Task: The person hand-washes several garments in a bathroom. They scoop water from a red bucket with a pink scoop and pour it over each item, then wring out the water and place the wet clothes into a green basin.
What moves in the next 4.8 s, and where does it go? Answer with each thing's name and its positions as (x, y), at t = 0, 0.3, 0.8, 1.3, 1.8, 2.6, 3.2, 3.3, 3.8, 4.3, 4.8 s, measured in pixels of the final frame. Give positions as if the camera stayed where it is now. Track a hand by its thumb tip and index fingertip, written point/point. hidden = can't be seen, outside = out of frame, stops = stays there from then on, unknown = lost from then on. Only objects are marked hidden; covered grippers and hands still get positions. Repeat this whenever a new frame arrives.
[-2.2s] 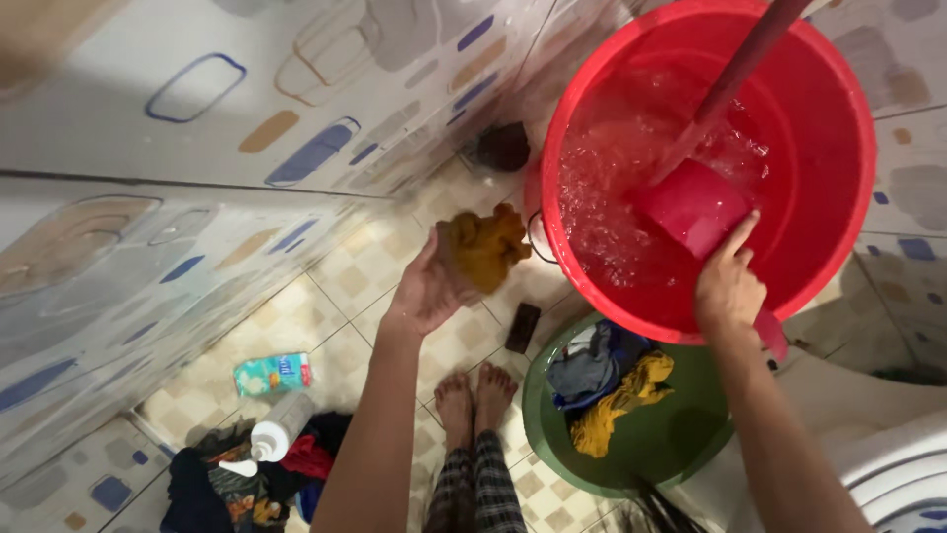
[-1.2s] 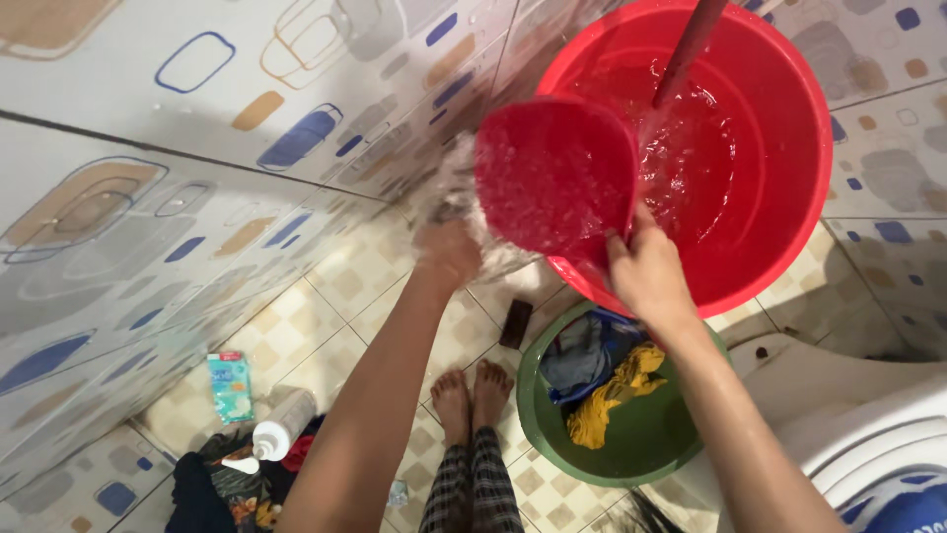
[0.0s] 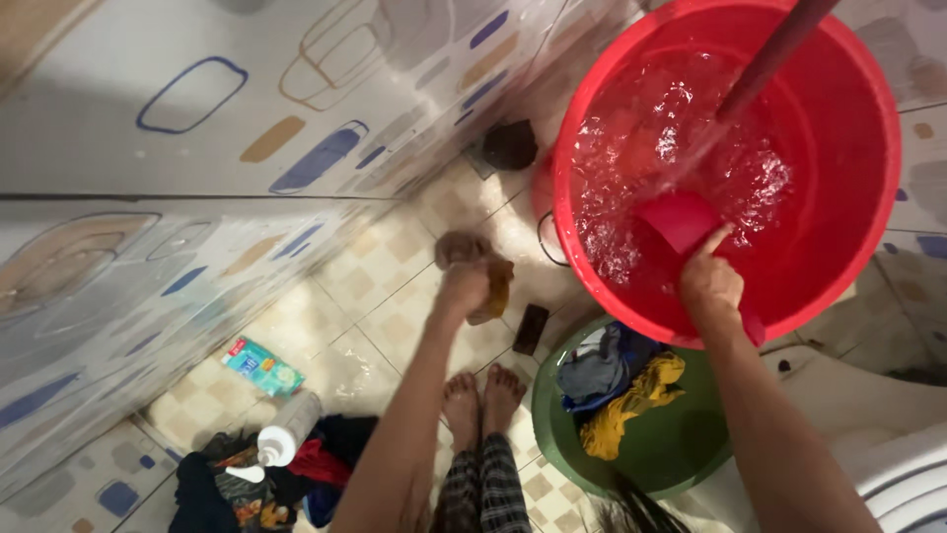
pink water scoop: (681, 225) (671, 231) (629, 205) (576, 184) (540, 164) (662, 226) (657, 206) (643, 196) (558, 195) (682, 210) (675, 220)
mustard-brown garment: (478, 269) (468, 230) (493, 274) (462, 266) (460, 232) (471, 240) (457, 242) (457, 237) (439, 235) (484, 214) (488, 218)
left hand: (493, 265)/(498, 272) (497, 256)/(491, 267) (500, 264)/(499, 240) (472, 278)/(479, 235) (479, 251)/(485, 228) (483, 279)/(488, 260) (500, 292)/(495, 260) (490, 294)/(496, 260) (476, 269)/(471, 245) (494, 249)/(507, 237) (512, 252)/(518, 232)
right hand: (696, 269)/(738, 227) (692, 278)/(692, 299) (670, 270)/(656, 263) (641, 243)/(661, 195) (612, 260)/(661, 169) (690, 272)/(702, 276) (697, 272)/(701, 235) (692, 264)/(719, 207) (635, 293)/(689, 202) (692, 263)/(721, 225) (694, 280)/(688, 279)

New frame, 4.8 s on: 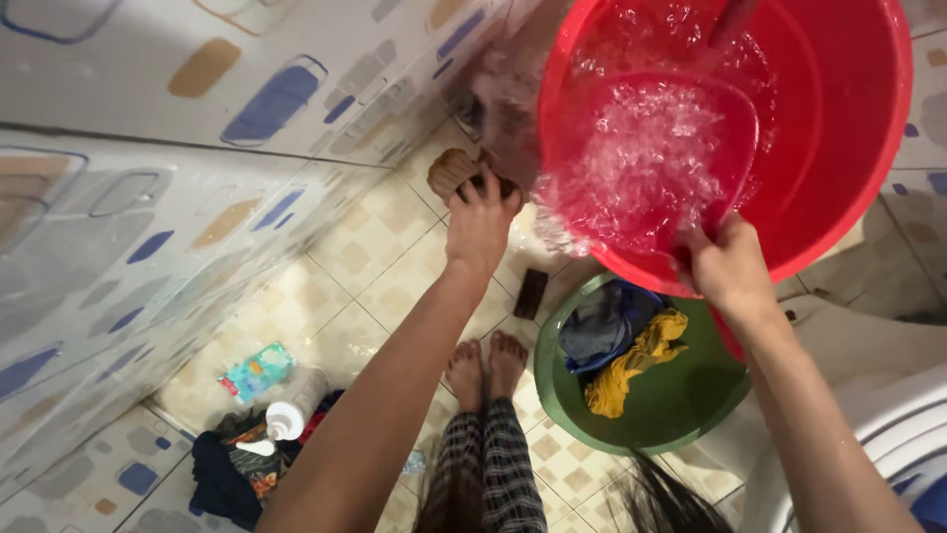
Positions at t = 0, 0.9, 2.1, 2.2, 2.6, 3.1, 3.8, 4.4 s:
pink water scoop: (666, 163) (527, 139) (611, 158) (590, 153) (524, 136) (702, 147) (635, 164) (566, 147)
mustard-brown garment: (468, 178) (421, 193) (443, 176) (429, 175) (416, 175) (414, 200) (456, 222) (430, 199)
left hand: (496, 213)/(501, 191) (466, 225)/(472, 206) (462, 230)/(461, 209) (464, 227)/(458, 208) (436, 236)/(439, 198) (434, 227)/(443, 221) (487, 247)/(482, 232) (486, 217)/(457, 194)
right hand: (688, 227)/(681, 227) (621, 236)/(659, 125) (685, 216)/(694, 172) (661, 208)/(692, 133) (586, 229)/(631, 118) (724, 214)/(768, 140) (691, 224)/(676, 198) (639, 233)/(686, 128)

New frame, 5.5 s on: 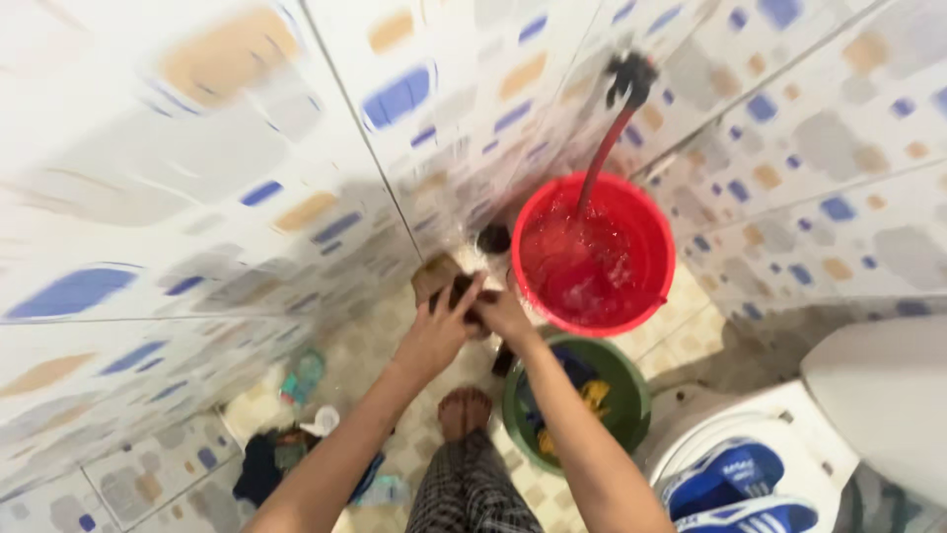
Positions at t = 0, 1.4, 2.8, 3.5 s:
mustard-brown garment: (448, 284) (491, 250) (478, 307) (478, 287)
left hand: (463, 331)/(474, 328) (415, 222)/(435, 232) (395, 201)/(433, 212) (391, 185)/(443, 176)
right hand: (475, 293)/(475, 297) (485, 220)/(532, 181) (522, 333)/(516, 317) (446, 272)/(463, 234)

